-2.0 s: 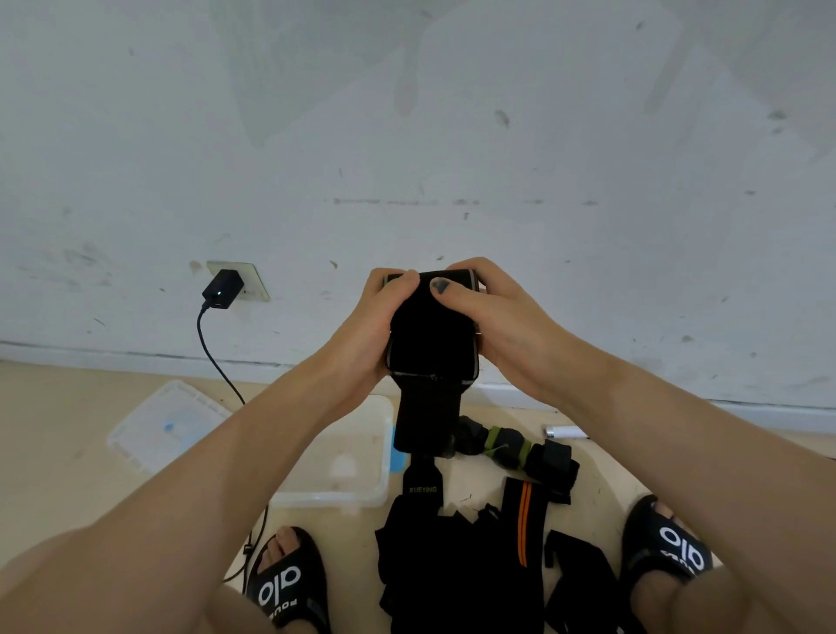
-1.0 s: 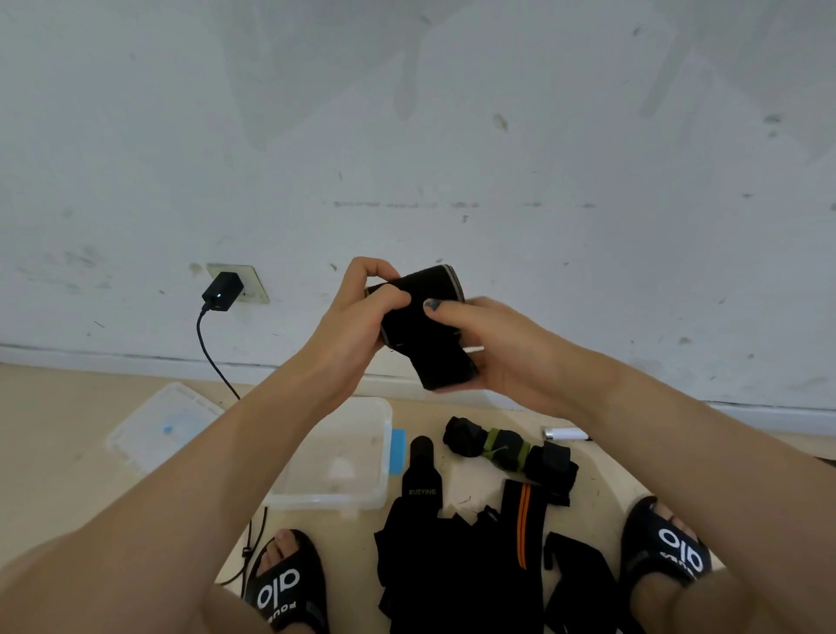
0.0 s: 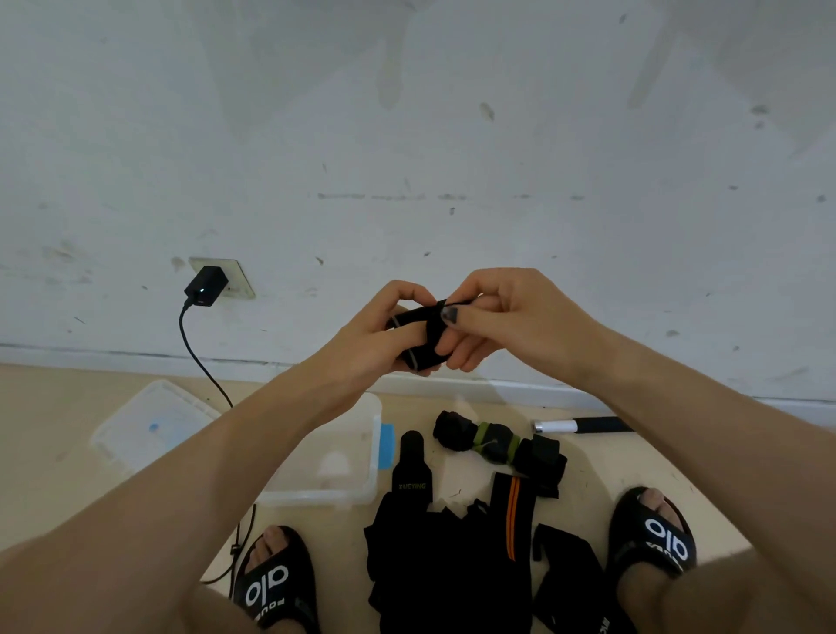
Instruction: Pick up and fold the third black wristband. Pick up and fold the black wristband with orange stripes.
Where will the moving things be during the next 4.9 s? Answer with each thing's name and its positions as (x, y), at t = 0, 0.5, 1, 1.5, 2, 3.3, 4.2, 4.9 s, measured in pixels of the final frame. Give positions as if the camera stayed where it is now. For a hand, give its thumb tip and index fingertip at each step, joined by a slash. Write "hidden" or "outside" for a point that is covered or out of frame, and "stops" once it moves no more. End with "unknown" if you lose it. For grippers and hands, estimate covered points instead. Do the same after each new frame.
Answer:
black wristband with grey trim: (423, 335) (453, 329) (471, 362) (474, 421) (569, 454) (586, 483) stops
black wristband with orange stripes: (511, 543) (511, 543) (511, 543) (511, 543) (511, 543) (522, 559) (533, 569) (487, 628)
black wristband with grey lettering: (438, 566) (438, 566) (438, 566) (438, 566) (438, 566) (446, 562) (445, 567) (434, 611)
left hand: (433, 328)/(437, 310) (430, 293)/(449, 320) (466, 327)/(466, 339) (466, 383)/(468, 400) (498, 445)/(497, 448) outside/(437, 572) outside/(471, 587) (417, 532)/(421, 558)
right hand: (453, 314)/(447, 322) (463, 292)/(453, 301) (484, 317)/(468, 310) (465, 447)/(461, 400) (565, 471)/(574, 447) (507, 618)/(505, 577) (538, 595)/(533, 600) (528, 576)/(504, 524)

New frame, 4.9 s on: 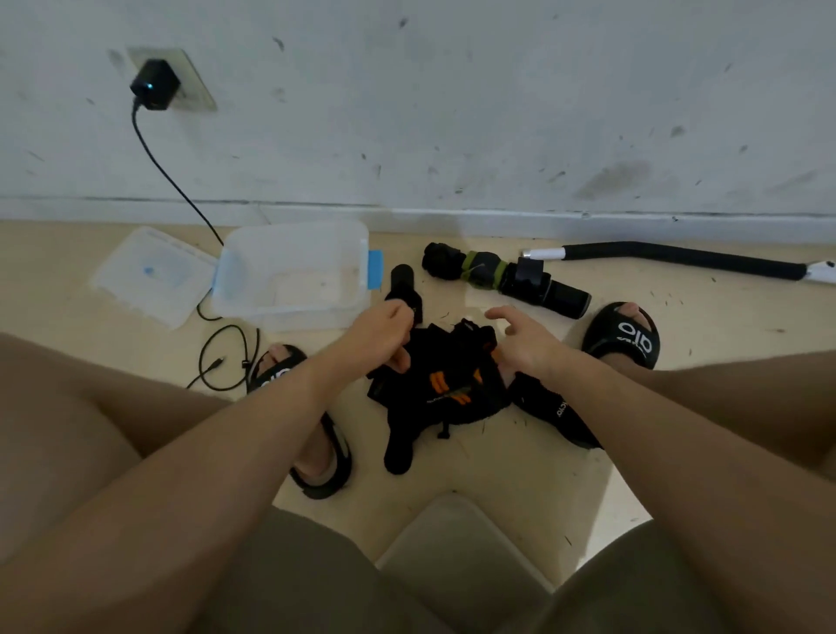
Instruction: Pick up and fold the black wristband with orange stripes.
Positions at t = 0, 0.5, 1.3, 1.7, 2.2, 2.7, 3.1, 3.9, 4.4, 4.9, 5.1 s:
black wristband with orange stripes: (464, 382) (499, 430) (523, 366) (503, 334) (473, 303) (513, 263) (490, 216) (489, 128) (495, 95) (509, 79) (533, 69)
black wristband with grey lettering: (418, 373) (417, 370) (422, 377) (434, 368) (421, 365) (424, 268) (386, 212) (330, 126) (371, 130) (400, 100) (421, 111)
black wristband with thumb loop: (405, 429) (405, 429) (405, 429) (427, 421) (466, 418) (488, 420) stops
left hand: (402, 315)/(406, 333) (379, 376)/(378, 364) (390, 389)/(378, 366) (403, 388)/(402, 363) (446, 366)/(436, 361) (457, 227)/(427, 234) (409, 135)/(378, 159) (357, 71)/(313, 90) (393, 113)/(383, 138) (421, 108)/(436, 104) (417, 167)/(431, 181)
right hand: (504, 351)/(485, 317) (476, 392)/(474, 383) (472, 388)/(493, 369) (497, 360)/(500, 356) (478, 325)/(469, 286) (469, 208)/(451, 204) (422, 201)/(401, 178) (439, 131)/(421, 135) (409, 46)/(444, 76) outside outside

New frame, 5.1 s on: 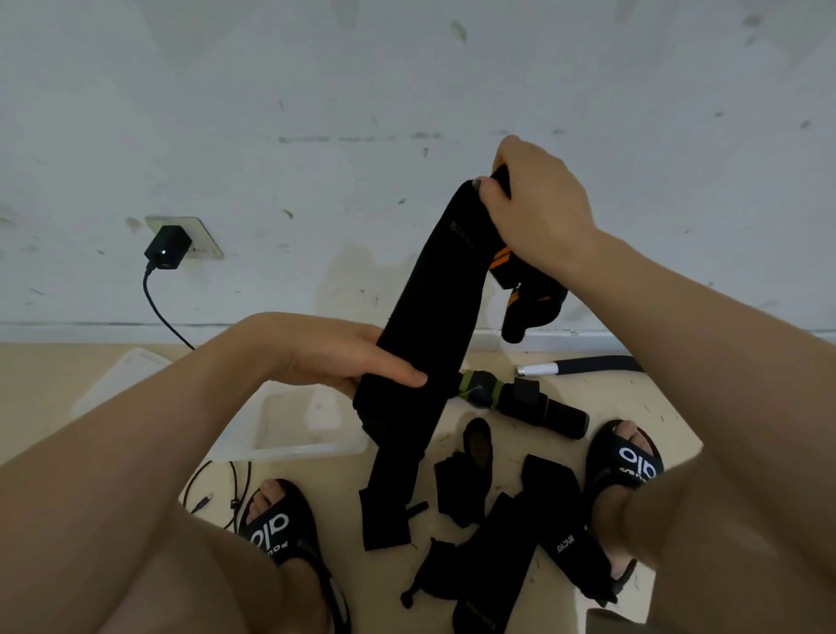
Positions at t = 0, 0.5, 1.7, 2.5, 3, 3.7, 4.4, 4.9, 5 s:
black wristband with orange stripes: (529, 288) (521, 293) (499, 307) (489, 261) (436, 269) (423, 316) (455, 312) (432, 289) (417, 289)
black wristband with grey lettering: (428, 320) (418, 359) (412, 318) (392, 331) (397, 339) (359, 337) (379, 291) (391, 283) (396, 251)
left hand: (428, 376)/(439, 376) (433, 359)/(443, 383) (419, 277)/(430, 284) (406, 286)/(409, 266) (405, 257)/(414, 266) (320, 247)/(333, 244) (421, 343)/(393, 234) (439, 300)/(438, 260) (440, 301)/(434, 274)
right hand: (484, 172)/(498, 181) (480, 176)/(493, 183) (433, 191)/(437, 184) (475, 205)/(457, 158) (443, 219)/(432, 186) (454, 354)/(429, 345) (431, 276)/(439, 282) (420, 219)/(414, 280) (424, 206)/(412, 280)

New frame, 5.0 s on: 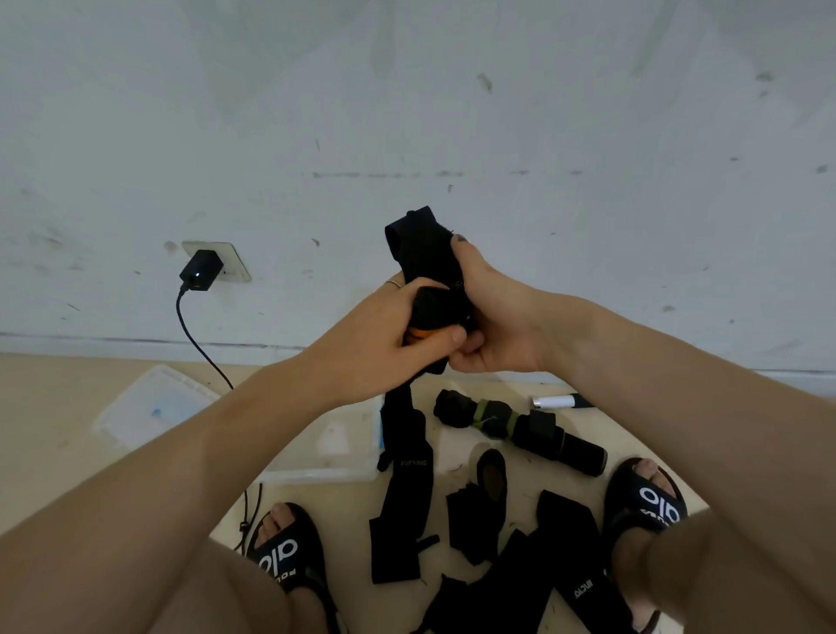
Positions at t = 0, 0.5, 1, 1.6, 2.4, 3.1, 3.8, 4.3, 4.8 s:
black wristband with orange stripes: (440, 318) (468, 338) (456, 319) (442, 318) (430, 328) (473, 327) (478, 294) (491, 314) (475, 286)
black wristband with grey lettering: (422, 281) (413, 339) (411, 352) (407, 359) (416, 381) (384, 320) (402, 360) (419, 360) (441, 374)
left hand: (463, 330)/(458, 304) (415, 268)/(416, 297) (408, 275)/(400, 305) (394, 253)/(424, 280) (406, 306)/(426, 298) (379, 298)/(389, 265) (412, 343)/(433, 292) (424, 339)/(458, 306) (447, 314)/(469, 318)
right hand: (449, 240)/(436, 309) (433, 262)/(433, 276) (459, 275)/(464, 274) (468, 260)/(468, 270) (425, 262)/(429, 276) (466, 220)/(469, 231) (496, 200)/(500, 208) (496, 199)/(499, 207) (479, 188)/(478, 211)

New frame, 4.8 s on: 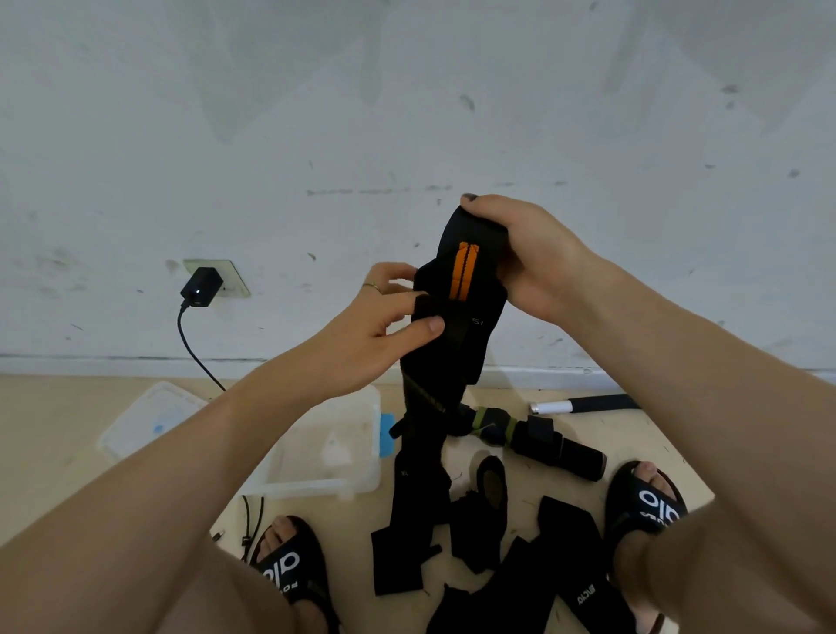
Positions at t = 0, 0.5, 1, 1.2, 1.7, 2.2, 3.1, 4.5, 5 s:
black wristband with orange stripes: (461, 294) (458, 351) (386, 378) (392, 306) (385, 314) (368, 281) (359, 288) (417, 336) (399, 338)
black wristband with grey lettering: (431, 379) (433, 370) (420, 357) (444, 341) (457, 342) (426, 359) (417, 362) (422, 359) (411, 342)
left hand: (436, 322)/(456, 325) (424, 297)/(437, 312) (393, 271)/(410, 275) (379, 268)/(393, 269) (358, 270)/(375, 254) (363, 262)/(377, 241) (366, 254)/(372, 240) (383, 252)/(384, 229) (372, 241)/(378, 218)
right hand: (462, 202)/(461, 223) (494, 212)/(492, 229) (417, 283)/(420, 306) (446, 251)/(441, 272) (450, 261)/(441, 277) (416, 287)/(410, 304) (411, 292)/(401, 307) (402, 278)/(391, 275) (403, 274)/(388, 272)

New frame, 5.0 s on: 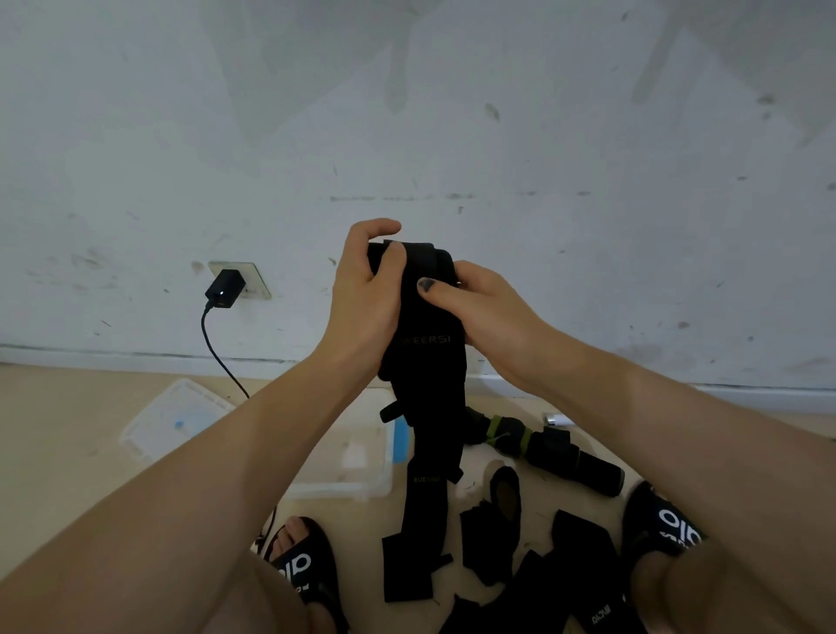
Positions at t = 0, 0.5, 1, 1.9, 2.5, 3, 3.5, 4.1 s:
black wristband with orange stripes: (418, 346) (421, 347) (415, 356) (435, 372) (445, 344) (436, 356) (415, 374) (418, 356)
black wristband with grey lettering: (430, 350) (432, 351) (436, 356) (449, 365) (459, 350) (440, 349) (443, 348) (439, 340)
left hand: (394, 249)/(401, 226) (412, 257)/(422, 241) (416, 260)/(409, 237) (425, 296)/(444, 287) (440, 316)/(450, 301) (426, 311)/(422, 270) (421, 296)/(419, 278) (414, 291)/(423, 278)
right hand: (424, 283)/(409, 281) (448, 250)/(418, 268) (435, 260)/(418, 280) (464, 269)/(440, 280) (468, 268)/(454, 279) (464, 297)/(464, 255) (463, 314)/(454, 263) (456, 289)/(444, 269)

